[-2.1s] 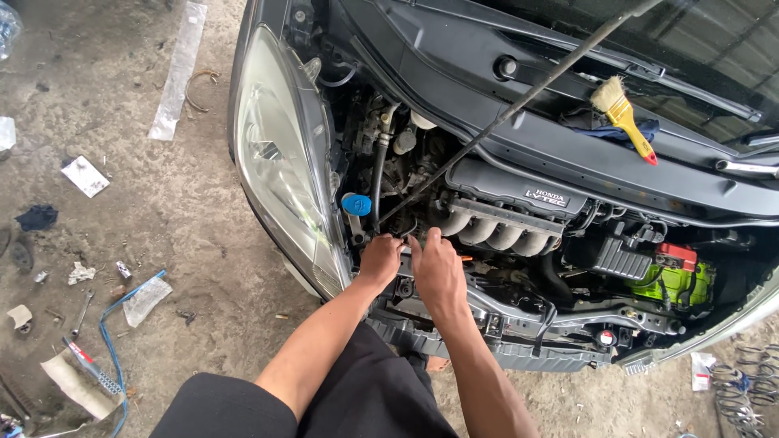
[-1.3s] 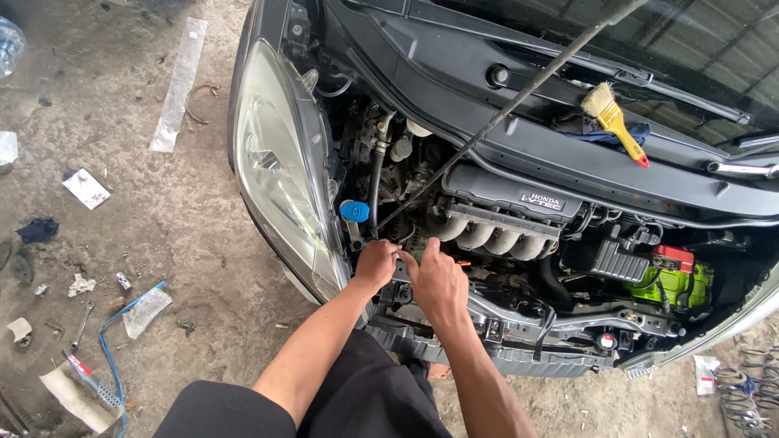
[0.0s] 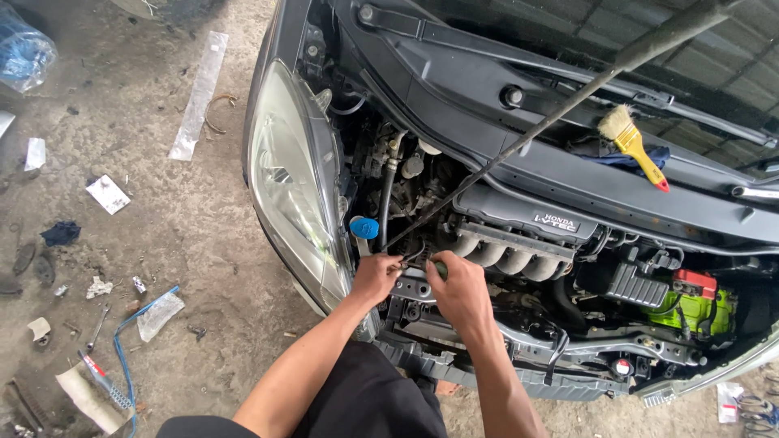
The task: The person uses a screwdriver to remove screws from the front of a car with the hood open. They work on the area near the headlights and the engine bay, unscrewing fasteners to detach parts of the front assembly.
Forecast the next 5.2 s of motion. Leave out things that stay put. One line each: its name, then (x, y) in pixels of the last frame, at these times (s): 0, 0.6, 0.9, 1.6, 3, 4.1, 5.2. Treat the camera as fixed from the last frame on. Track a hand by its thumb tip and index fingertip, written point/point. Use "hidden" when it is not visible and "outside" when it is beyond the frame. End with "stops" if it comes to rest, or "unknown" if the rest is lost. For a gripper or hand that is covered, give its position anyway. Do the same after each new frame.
green-handled screwdriver: (436, 268) (418, 272) (417, 276) (401, 270) hidden (403, 268) (407, 345)
left hand: (400, 275)/(403, 261) (388, 272)/(389, 263) (389, 271)/(389, 262) (396, 267)/(395, 263) (392, 264)/(394, 260) (391, 265)/(394, 263) (373, 321)/(372, 305)
right hand: (427, 264)/(431, 260) (414, 268)/(417, 264) (412, 272)/(417, 266) (406, 265)/(417, 264) (397, 263)/(418, 259) (405, 260)/(430, 260) (400, 345)/(409, 339)

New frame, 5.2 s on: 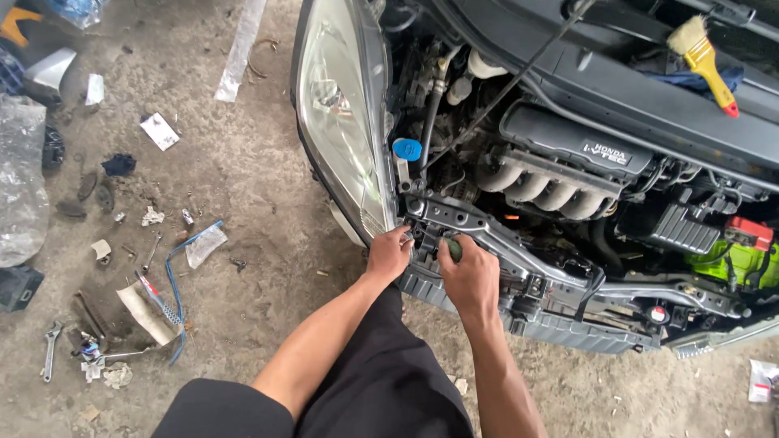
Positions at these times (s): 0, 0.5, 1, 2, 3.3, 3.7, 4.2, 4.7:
green-handled screwdriver: (449, 247) (434, 237) (425, 216) (423, 210) (421, 211) (423, 214) (420, 207) (422, 228)
left hand: (411, 243)/(410, 229) (410, 245)/(406, 231) (416, 231)/(415, 225) (412, 230)/(413, 228) (412, 231)/(414, 226) (411, 232)/(413, 227) (409, 227)/(414, 226) (412, 234)/(416, 227)
right hand: (442, 244)/(451, 243) (428, 233)/(436, 231) (415, 212)/(432, 231) (412, 213)/(429, 217) (412, 224)/(427, 213) (413, 217)/(431, 224) (411, 211)/(435, 206) (411, 238)/(431, 234)

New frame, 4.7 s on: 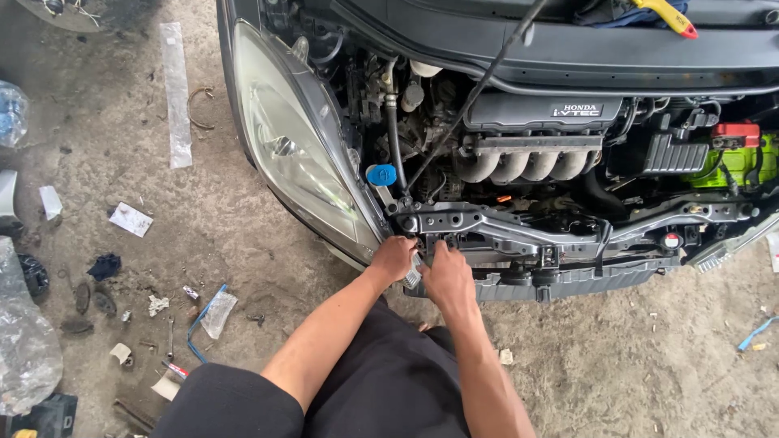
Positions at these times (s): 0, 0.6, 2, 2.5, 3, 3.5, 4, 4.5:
green-handled screwdriver: (426, 255) (465, 303) (455, 280) (455, 280) (455, 281) (455, 281) (449, 283) (440, 282)
left hand: (416, 252)/(417, 242) (461, 262)/(458, 261) (457, 244)/(457, 244) (458, 247)/(456, 245) (458, 248)/(455, 247) (459, 249)/(455, 247) (453, 256)/(450, 251) (441, 256)/(437, 250)
right hand: (419, 270)/(436, 257) (464, 324)/(469, 312) (453, 301)/(453, 302) (466, 301)/(447, 298) (449, 307)/(454, 302) (458, 304)/(456, 306) (455, 303)/(442, 305) (446, 302)/(436, 303)

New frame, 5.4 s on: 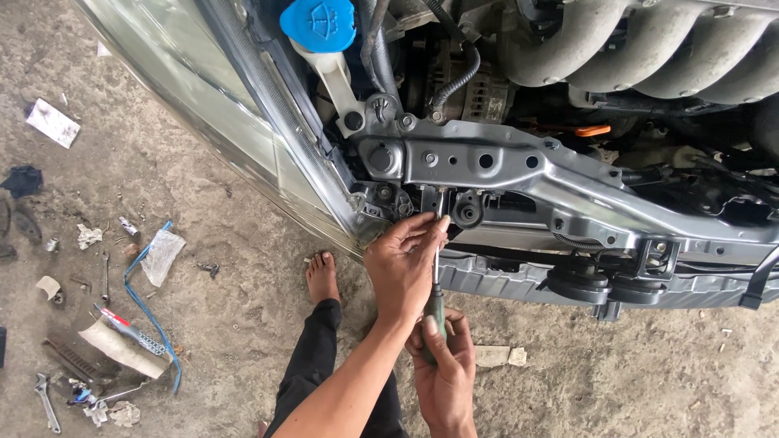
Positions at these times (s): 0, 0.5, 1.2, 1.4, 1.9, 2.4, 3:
green-handled screwdriver: (436, 281) (436, 280) (419, 283) stops
left hand: (445, 224)/(441, 217) (445, 226)/(437, 215) (425, 228)/(421, 220) stops
right hand: (430, 326)/(433, 320) (456, 321)/(429, 312) (434, 318)/(413, 322) (422, 329)/(422, 318) (423, 321)/(407, 322) (426, 328)/(416, 324) (407, 326)/(420, 310)

